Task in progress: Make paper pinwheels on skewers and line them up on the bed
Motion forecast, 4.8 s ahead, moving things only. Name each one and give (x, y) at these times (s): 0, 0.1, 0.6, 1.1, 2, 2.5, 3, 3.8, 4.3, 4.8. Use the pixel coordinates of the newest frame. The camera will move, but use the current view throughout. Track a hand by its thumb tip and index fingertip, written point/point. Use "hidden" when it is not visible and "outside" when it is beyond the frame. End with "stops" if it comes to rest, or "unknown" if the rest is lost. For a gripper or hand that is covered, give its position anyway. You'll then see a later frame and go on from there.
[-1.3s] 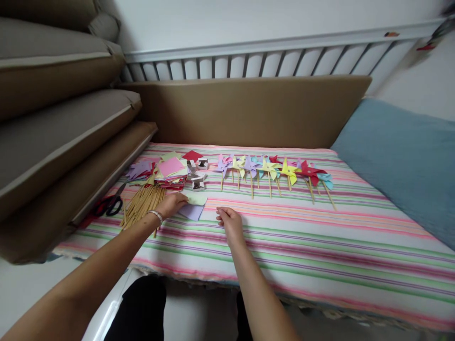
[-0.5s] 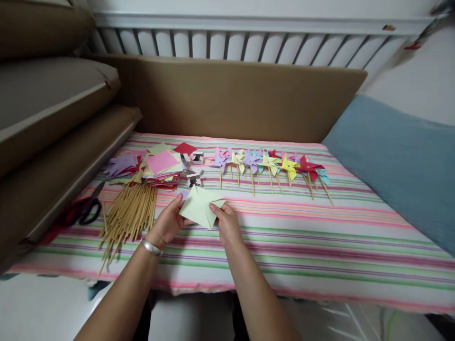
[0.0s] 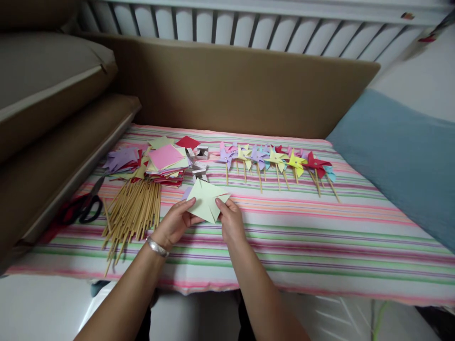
light green pinwheel paper: (207, 200) (204, 200) (208, 197) (196, 194) (192, 193) (197, 198) (202, 199) (201, 202) (209, 209) (193, 200)
left hand: (197, 199)/(201, 196) (199, 201)/(201, 197) (193, 195)/(199, 191) (197, 196)/(194, 191) (195, 197)/(194, 193) (200, 200)/(198, 196) (203, 202)/(203, 199) (205, 206)/(202, 199) (210, 210)/(209, 206) (194, 199)/(193, 195)
right hand: (216, 198)/(215, 197) (214, 198)/(213, 197) (217, 197)/(216, 197) (213, 205)/(212, 194) (200, 215)/(193, 213) (201, 210)/(199, 211) (206, 205)/(207, 208) (210, 205)/(212, 199) (211, 209)/(214, 195) (215, 210)/(209, 200)

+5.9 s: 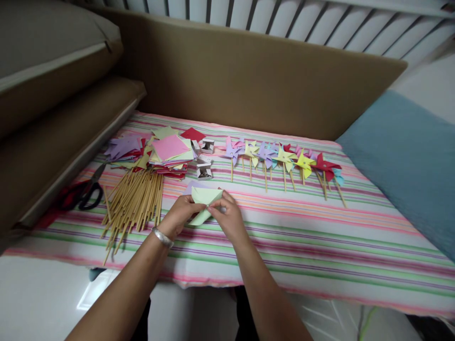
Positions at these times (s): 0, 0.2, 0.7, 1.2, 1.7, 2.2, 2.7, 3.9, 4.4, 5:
light green pinwheel paper: (204, 202) (205, 202) (216, 212) (222, 209) (220, 201) (204, 195) (200, 195) (207, 206) (208, 205) (215, 215)
left hand: (209, 207)/(210, 202) (210, 208)/(211, 203) (212, 219)/(216, 216) (221, 215)/(222, 208) (221, 202)/(220, 197) (205, 193)/(203, 191) (200, 193)/(199, 189) (213, 205)/(213, 200) (215, 206)/(216, 199) (218, 218)/(219, 216)
right hand: (209, 208)/(210, 208) (210, 208)/(210, 208) (217, 214)/(217, 194) (223, 214)/(219, 194) (220, 201)/(224, 189) (221, 198)/(224, 186) (216, 208)/(210, 206) (214, 204)/(213, 206) (215, 205)/(216, 205) (221, 217)/(214, 205)

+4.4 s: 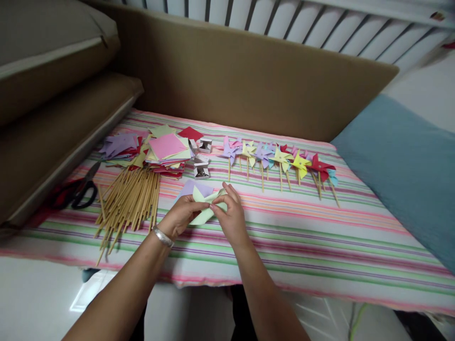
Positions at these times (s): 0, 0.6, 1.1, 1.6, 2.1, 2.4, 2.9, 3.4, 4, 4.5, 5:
light green pinwheel paper: (205, 205) (212, 214) (217, 209) (211, 199) (199, 195) (193, 193) (195, 195) (203, 201) stops
left hand: (212, 205)/(213, 198) (215, 217)/(216, 215) (219, 208)/(215, 198) (216, 200)/(214, 195) (202, 193)/(198, 193) (196, 191)/(193, 191) (199, 194)/(197, 193) (210, 202)/(209, 199) (209, 203)/(209, 201) (211, 206)/(212, 201) (207, 201)/(206, 198)
right hand: (212, 204)/(214, 204) (218, 217)/(211, 204) (221, 212)/(218, 197) (217, 200)/(223, 189) (217, 201)/(219, 189) (209, 212)/(201, 200) (210, 206)/(205, 205) (210, 207)/(212, 209) (211, 206)/(210, 208) (213, 207)/(212, 207) (218, 200)/(220, 197)

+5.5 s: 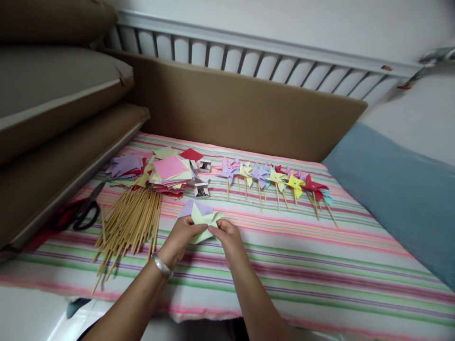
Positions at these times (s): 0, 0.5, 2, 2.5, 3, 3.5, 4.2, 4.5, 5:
light green pinwheel paper: (205, 223) (166, 198) (160, 197) (160, 198) (160, 201) (171, 202) (199, 209) (205, 213) (203, 213)
left hand: (210, 225)/(210, 221) (169, 197)/(169, 196) (165, 200)/(164, 198) (162, 198)/(162, 195) (163, 201)/(164, 198) (173, 203)/(173, 199) (202, 209)/(202, 205) (210, 211)/(210, 207) (208, 212)/(208, 208)
right hand: (208, 225)/(210, 228) (209, 199)/(205, 198) (196, 192)/(197, 188) (201, 189)/(202, 189) (227, 231)/(228, 235) (225, 234)/(221, 237) (211, 216)/(207, 217) stops

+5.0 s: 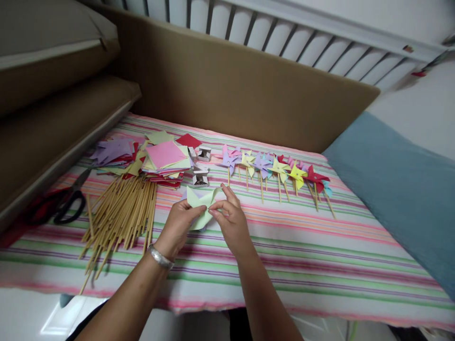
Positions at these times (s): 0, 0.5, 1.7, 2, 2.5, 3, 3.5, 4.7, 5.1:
light green pinwheel paper: (203, 207) (202, 207) (203, 207) (205, 204) (206, 205) (204, 205) (204, 206) (200, 209) (191, 228)
left hand: (209, 206)/(209, 200) (209, 206)/(208, 200) (209, 209)/(207, 203) (211, 209)/(204, 204) (214, 210)/(204, 210) unknown
right hand: (212, 210)/(210, 210) (209, 210)/(207, 210) (210, 209)/(212, 209) (211, 205)/(215, 206) (210, 206)/(215, 206) (209, 207)/(213, 208) (211, 208)/(214, 208) (202, 198)/(204, 197) (175, 193)/(168, 205)

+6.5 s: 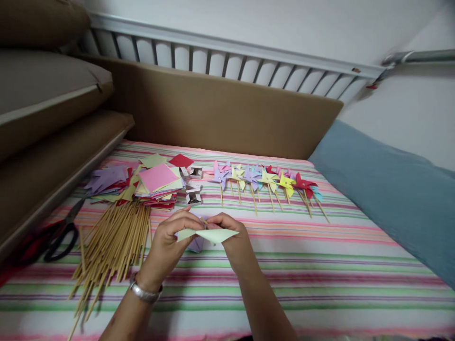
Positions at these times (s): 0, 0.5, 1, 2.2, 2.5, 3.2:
light green pinwheel paper: (208, 236) (204, 233) (203, 232) (193, 229) (194, 227) (176, 214)
left hand: (203, 231)/(206, 232) (196, 229)/(201, 229) (196, 229)/(200, 229) (189, 228)/(189, 224) unknown
right hand: (208, 225)/(206, 225) (207, 227)/(202, 224) (206, 228)/(201, 224) (203, 225)/(199, 227) (201, 226)/(199, 224) (203, 232)/(199, 223)

